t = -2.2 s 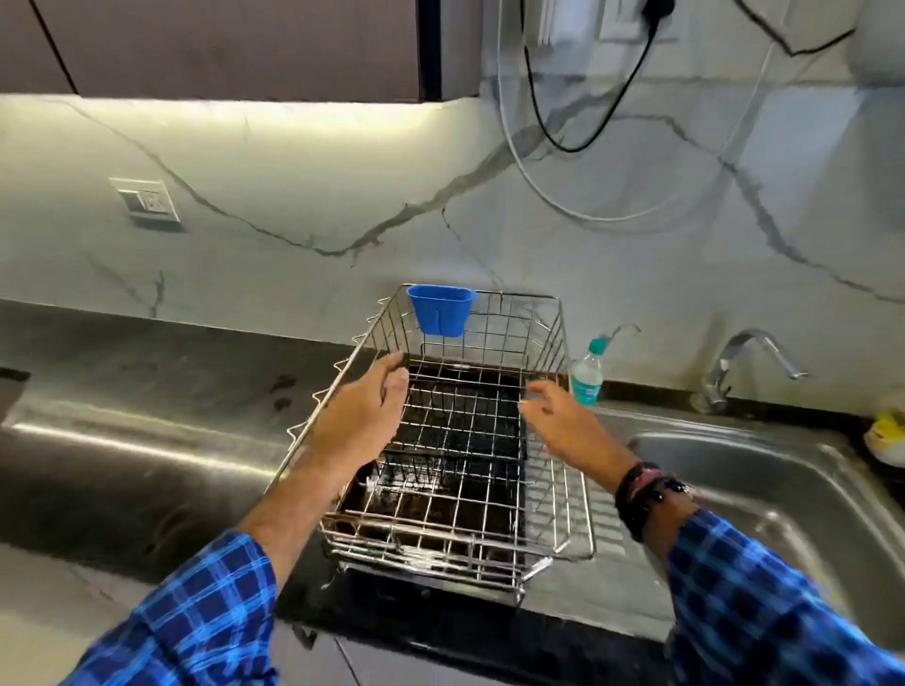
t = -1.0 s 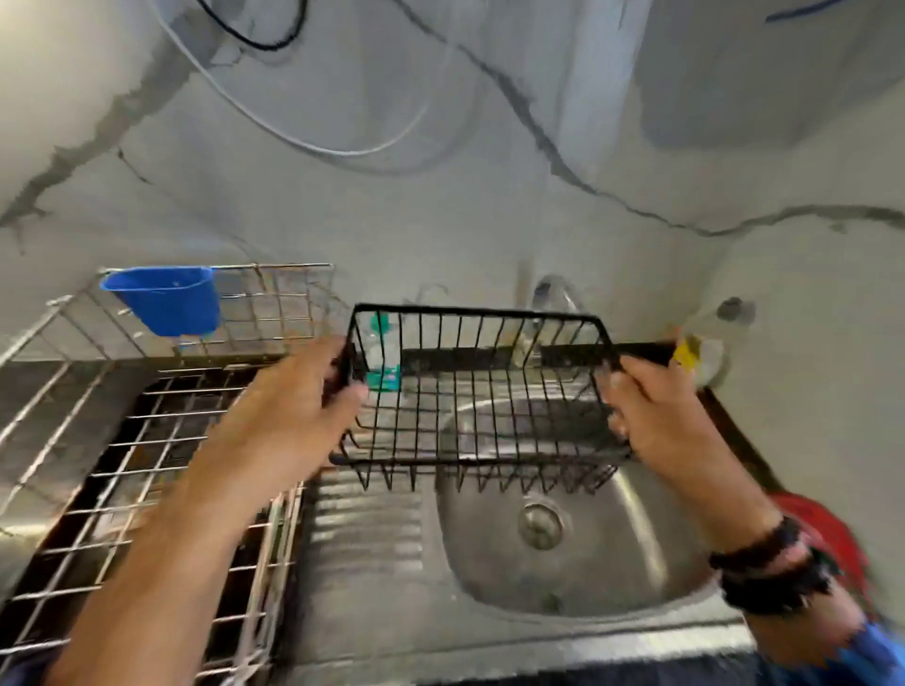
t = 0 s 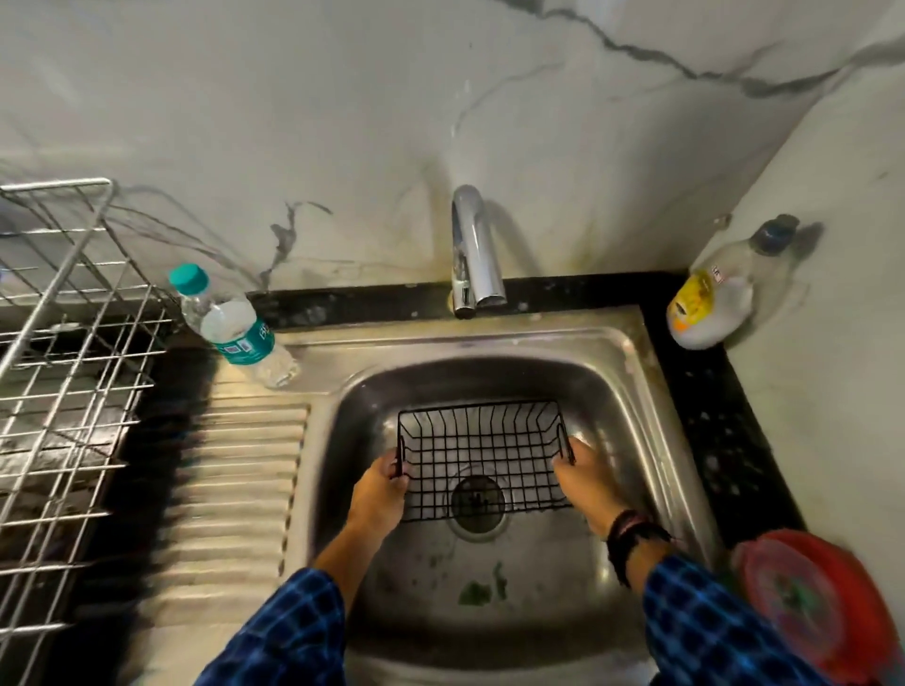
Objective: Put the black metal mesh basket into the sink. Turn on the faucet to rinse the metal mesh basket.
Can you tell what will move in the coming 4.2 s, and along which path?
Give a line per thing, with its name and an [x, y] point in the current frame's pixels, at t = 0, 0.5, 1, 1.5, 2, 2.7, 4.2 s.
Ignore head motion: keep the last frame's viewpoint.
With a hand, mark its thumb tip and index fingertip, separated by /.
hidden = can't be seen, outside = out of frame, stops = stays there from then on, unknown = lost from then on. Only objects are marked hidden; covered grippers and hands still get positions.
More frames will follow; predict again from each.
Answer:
black wire mesh basket: [482, 460] [489, 462] [489, 462] [495, 440] [531, 424] [519, 411] [522, 361]
left hand: [402, 480]/[416, 464] [474, 292]/[459, 281] [422, 348]/[419, 348] [433, 472]/[420, 446] [441, 461]/[446, 419] [442, 458]/[431, 422] [436, 390]/[438, 365]
right hand: [561, 459]/[560, 442] [629, 528]/[628, 501] [612, 537]/[606, 522] [590, 443]/[583, 435] [483, 371]/[469, 378] [521, 361]/[504, 377] [483, 434]/[478, 381]

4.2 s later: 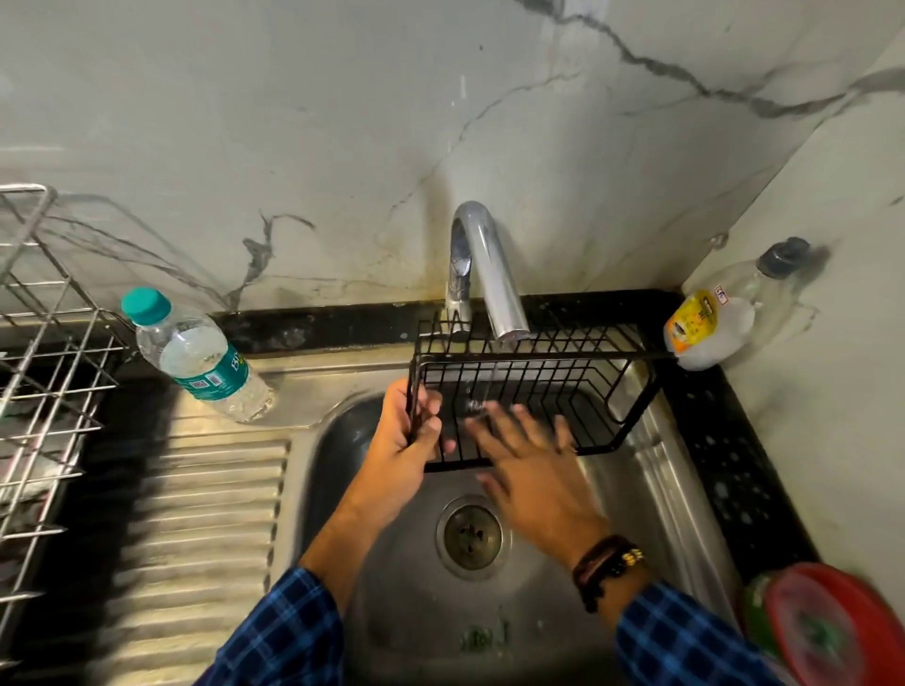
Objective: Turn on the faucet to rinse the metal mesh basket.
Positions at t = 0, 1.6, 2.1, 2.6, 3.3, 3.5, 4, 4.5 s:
black wire mesh basket: [534, 392] [533, 498] [491, 393] [491, 421] [488, 422] [480, 410] [454, 426] [437, 443]
left hand: [435, 421]/[440, 396] [418, 381]/[477, 424] unknown
right hand: [485, 467]/[478, 409] [712, 427]/[648, 397] [596, 402]/[579, 374] [551, 443]/[539, 424] [556, 467]/[533, 454] [572, 465]/[538, 452] [548, 425]/[520, 431] [547, 419]/[500, 444]

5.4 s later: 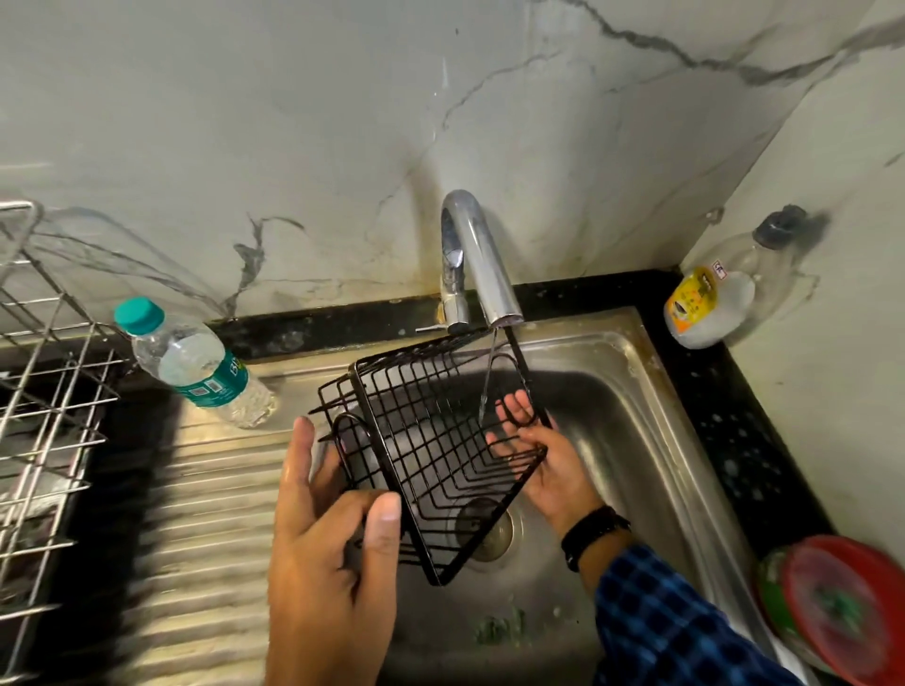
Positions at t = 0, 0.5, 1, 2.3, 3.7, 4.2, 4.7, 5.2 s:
black wire mesh basket: [428, 446] [433, 452] [426, 402] [567, 402] [521, 438] [512, 425] [532, 440] [519, 409]
left hand: [401, 500]/[419, 510] [279, 457]/[345, 488] [295, 430]/[338, 414] [446, 375]/[442, 416] [418, 406]/[434, 386] [405, 384]/[427, 389] [436, 396]/[445, 397] [408, 407]/[431, 398]
right hand: [515, 434]/[510, 397] [519, 423]/[522, 408] [526, 380]/[524, 358] [700, 443]/[682, 430] [469, 391]/[479, 381] [477, 380]/[511, 412] [440, 398]/[464, 340] [419, 433]/[424, 367]

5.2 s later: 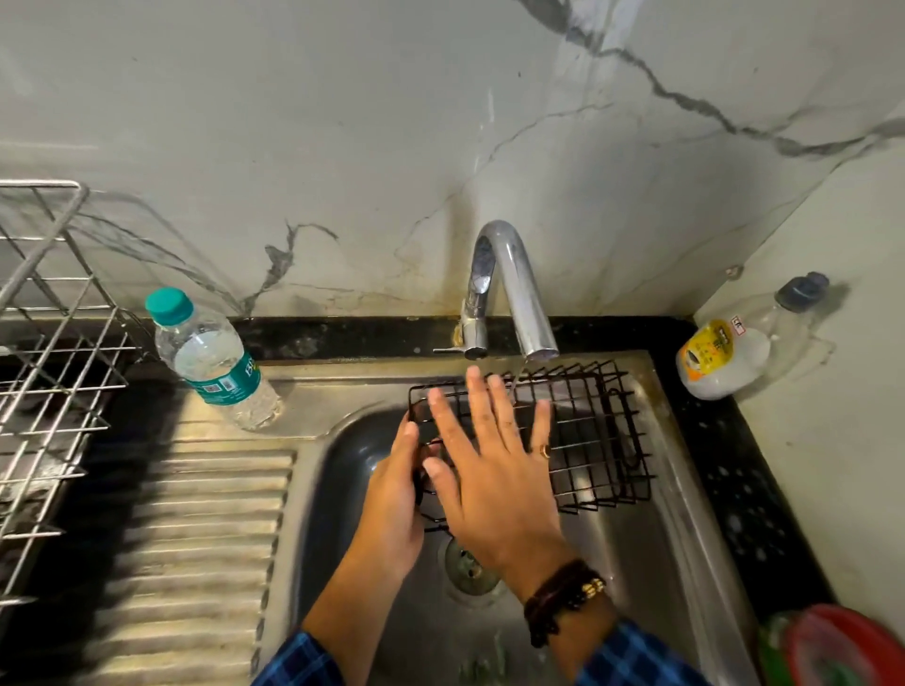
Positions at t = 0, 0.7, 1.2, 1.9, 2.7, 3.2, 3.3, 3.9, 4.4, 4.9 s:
black wire mesh basket: [534, 441] [473, 433] [526, 425] [491, 496] [469, 499] [478, 478] [473, 462] [496, 487] [526, 526] [541, 479]
left hand: [422, 427]/[444, 420] [366, 411]/[385, 387] [431, 390]/[466, 393] [486, 419]/[509, 414] [469, 378]/[487, 376] [358, 477]/[385, 500] [354, 446]/[392, 485] [440, 362]/[452, 414] [435, 412]/[447, 428] [405, 444]/[471, 427]
right hand: [432, 455]/[444, 389] [526, 358]/[544, 340] [458, 394]/[452, 354] [503, 389]/[496, 373] [483, 501]/[529, 415] [567, 391]/[561, 417] [586, 397]/[569, 409] [516, 442]/[524, 363] [544, 405]/[521, 416] [471, 371]/[463, 379]

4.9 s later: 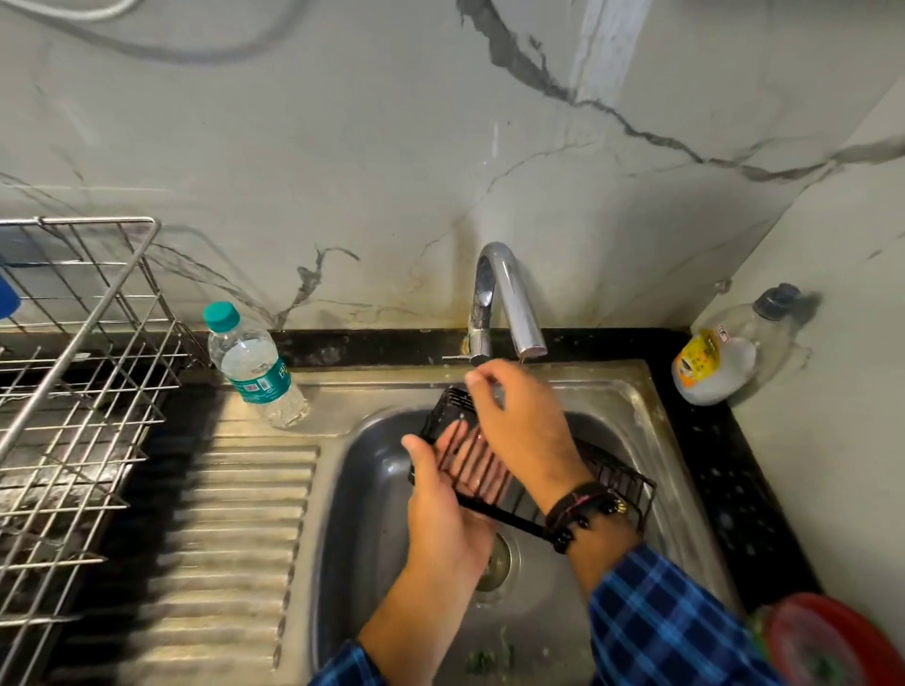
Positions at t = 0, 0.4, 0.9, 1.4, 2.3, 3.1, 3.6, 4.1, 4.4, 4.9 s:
black wire mesh basket: [534, 470] [508, 468] [509, 481] [527, 487] [524, 492] [522, 401] [514, 428] [521, 423] [510, 418] [502, 530]
left hand: [414, 436]/[474, 424] [368, 448]/[413, 429] [362, 480]/[401, 471] [431, 461]/[457, 459] [528, 483]/[557, 473] [393, 397]/[396, 379] [455, 352]/[468, 389] [500, 356]/[510, 380] [517, 382]/[527, 404] [440, 462]/[460, 505]
right hand: [471, 373]/[465, 381] [580, 425]/[570, 443] [629, 408]/[594, 438] [562, 378]/[572, 365] [582, 384]/[601, 385] [623, 385]/[620, 393] [594, 429]/[570, 432] [561, 404]/[574, 386] [529, 428]/[558, 393] [565, 585]/[567, 517]

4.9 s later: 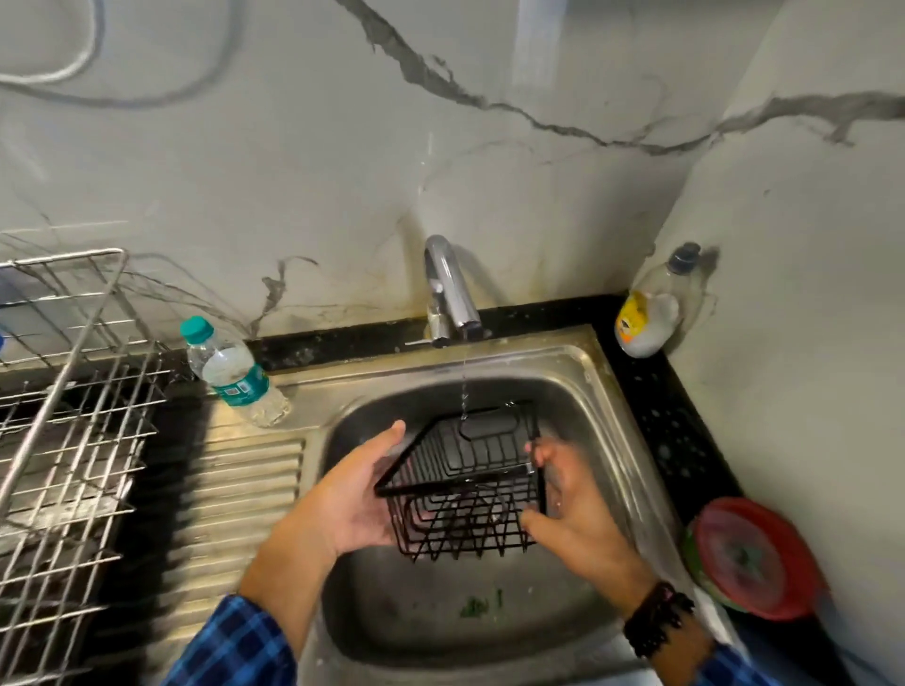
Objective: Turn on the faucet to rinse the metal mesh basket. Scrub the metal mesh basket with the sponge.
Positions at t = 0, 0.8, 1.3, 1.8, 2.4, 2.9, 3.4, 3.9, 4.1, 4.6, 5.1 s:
black wire mesh basket: [467, 484] [472, 501] [465, 515] [521, 553] [500, 520] [508, 501] [517, 501] [480, 497] [491, 492] [509, 545] [530, 573]
small green sponge: [748, 557] [732, 554] [723, 553] [510, 490] [480, 453] [445, 513] [444, 523] [444, 497] [444, 487] [445, 463] [490, 421]
left hand: [408, 434]/[431, 469] [390, 491]/[426, 530] [362, 501]/[408, 520] [426, 507]/[444, 504] [383, 489]/[418, 484] [386, 472]/[436, 476] [392, 464]/[446, 468] [351, 476]/[398, 445] [369, 467]/[411, 450] [398, 488]/[446, 491] [425, 505]/[460, 494]
right hand: [522, 520]/[520, 465] [733, 553]/[744, 537] [714, 558]/[700, 549] [506, 487]/[494, 465] [482, 450]/[471, 427] [455, 504]/[439, 492] [437, 508]/[426, 496] [487, 542]/[475, 520] [524, 538]/[503, 513] [462, 480]/[447, 471] [520, 455]/[497, 417]

